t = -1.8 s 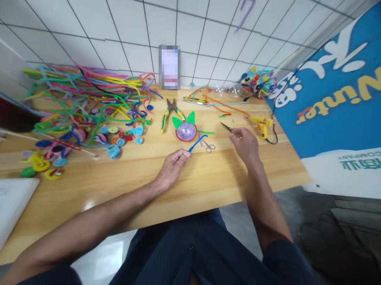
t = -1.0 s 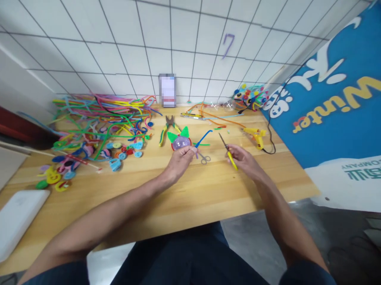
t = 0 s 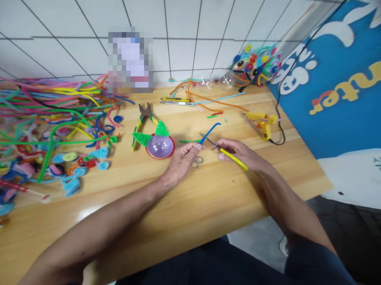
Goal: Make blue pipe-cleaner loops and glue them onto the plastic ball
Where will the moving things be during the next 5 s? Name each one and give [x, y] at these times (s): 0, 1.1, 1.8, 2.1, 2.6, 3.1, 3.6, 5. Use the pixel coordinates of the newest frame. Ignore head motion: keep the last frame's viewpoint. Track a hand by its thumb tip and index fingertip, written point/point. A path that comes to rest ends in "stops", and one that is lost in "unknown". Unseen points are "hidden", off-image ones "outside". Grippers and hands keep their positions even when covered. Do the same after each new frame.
yellow and red handled scissors: [224, 151] [224, 151] [225, 148] [226, 139] [230, 140] [211, 176] [208, 174] [203, 167]
blue pipe cleaner piece: [202, 142] [203, 143] [203, 143] [202, 142] [200, 155] [149, 162] [160, 180] [192, 183]
blue pipe cleaner piece: hidden hidden hidden hidden [198, 157] [157, 157] [161, 173] [190, 196]
short blue pipe cleaner piece: [213, 127] [215, 129] [211, 140] [210, 145] stops
left hand: [204, 145]/[205, 151] [205, 145]/[206, 152] [204, 145]/[206, 152] [204, 145]/[204, 151] [208, 150]/[202, 154] [143, 164]/[152, 157] [160, 182]/[167, 178] [189, 201]/[202, 200]
right hand: [214, 158]/[213, 153] [215, 158]/[212, 154] [216, 154]/[216, 150] [227, 143]/[224, 132] [221, 145]/[226, 138] [202, 186]/[205, 173] [204, 183]/[204, 170] [205, 169]/[204, 156]

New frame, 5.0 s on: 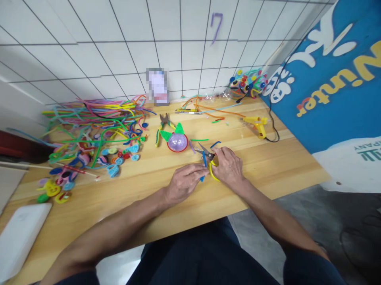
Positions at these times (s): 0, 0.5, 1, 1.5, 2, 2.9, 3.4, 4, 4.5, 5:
yellow and red handled scissors: [211, 160] [211, 160] [233, 136] [236, 139] stops
blue pipe cleaner piece: [204, 162] [204, 163] [194, 158] [188, 159] [178, 171] [168, 170] [162, 166] [166, 166] stops
blue pipe cleaner piece: [202, 177] [203, 175] [196, 159] [189, 161] [166, 197] [169, 184] stops
left hand: [202, 175]/[212, 173] [203, 178]/[214, 177] [190, 152]/[192, 155] [185, 153]/[185, 156] [174, 173]/[176, 170] [169, 170]/[169, 170] [163, 164]/[161, 167] [163, 164]/[163, 167] [169, 168]/[168, 171] [160, 163]/[161, 163]
right hand: [213, 160]/[211, 151] [211, 157]/[211, 156] [236, 139]/[238, 130] [197, 163]/[197, 168] [185, 170]/[186, 173] [169, 165]/[173, 158] [167, 176]/[171, 170] [172, 174]/[172, 168] [174, 172]/[176, 175] [176, 172]/[179, 175]

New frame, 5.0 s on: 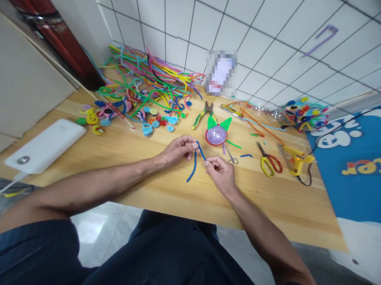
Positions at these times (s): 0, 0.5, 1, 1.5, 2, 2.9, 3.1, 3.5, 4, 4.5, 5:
blue pipe cleaner piece: [202, 152] [201, 155] [203, 154] [200, 158] [212, 153] [221, 150] [221, 150] [217, 150] [212, 154] [214, 155] [209, 151]
left hand: [201, 146]/[196, 146] [200, 144]/[196, 146] [203, 147]/[198, 147] [205, 148]/[200, 152] [211, 138]/[206, 142] [210, 143]/[205, 148] [210, 143]/[205, 148] [208, 141]/[207, 144] [209, 142]/[204, 145] [211, 148]/[210, 150] [209, 143]/[207, 145]
right hand: [205, 162]/[205, 166] [204, 163]/[204, 167] [205, 162]/[206, 167] [203, 163]/[198, 161] [214, 155]/[215, 159] [230, 149]/[227, 151] [229, 149]/[225, 150] [223, 149]/[219, 149] [217, 152]/[214, 151] [221, 147]/[220, 150] [216, 142]/[216, 147]

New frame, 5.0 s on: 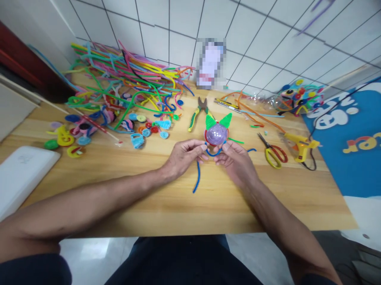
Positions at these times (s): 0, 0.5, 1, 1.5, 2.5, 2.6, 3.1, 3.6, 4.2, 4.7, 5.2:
yellow hot glue gun: [302, 145] [302, 145] [302, 145] [302, 145] [302, 145] [302, 145] [305, 139] [309, 131] [248, 150] stops
blue pipe cleaner piece: [213, 155] [213, 160] [212, 162] [211, 163] [213, 165] stops
left hand: [212, 147]/[209, 148] [216, 154]/[211, 154] [216, 153]/[209, 153] [216, 154]/[210, 156] [214, 154]/[206, 153] [214, 154]/[206, 154] [215, 156]/[207, 155] stops
right hand: [221, 145]/[220, 149] [217, 150]/[217, 151] [216, 153]/[213, 155] [217, 155]/[210, 156] [230, 154]/[229, 158] [245, 152]/[243, 154] unknown

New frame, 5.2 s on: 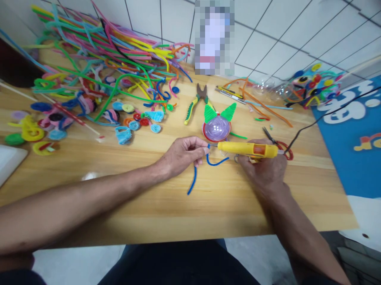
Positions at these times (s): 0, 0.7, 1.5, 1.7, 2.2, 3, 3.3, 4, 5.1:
yellow hot glue gun: [251, 150] [250, 151] [355, 132] [324, 137] [322, 138] [316, 140] stops
blue pipe cleaner piece: [214, 164] [214, 164] [214, 165] [214, 165] [214, 163] [212, 155] [210, 159] stops
right hand: [242, 153]/[244, 145] [242, 153]/[243, 148] [323, 133]/[322, 138] [312, 140]/[318, 143] unknown

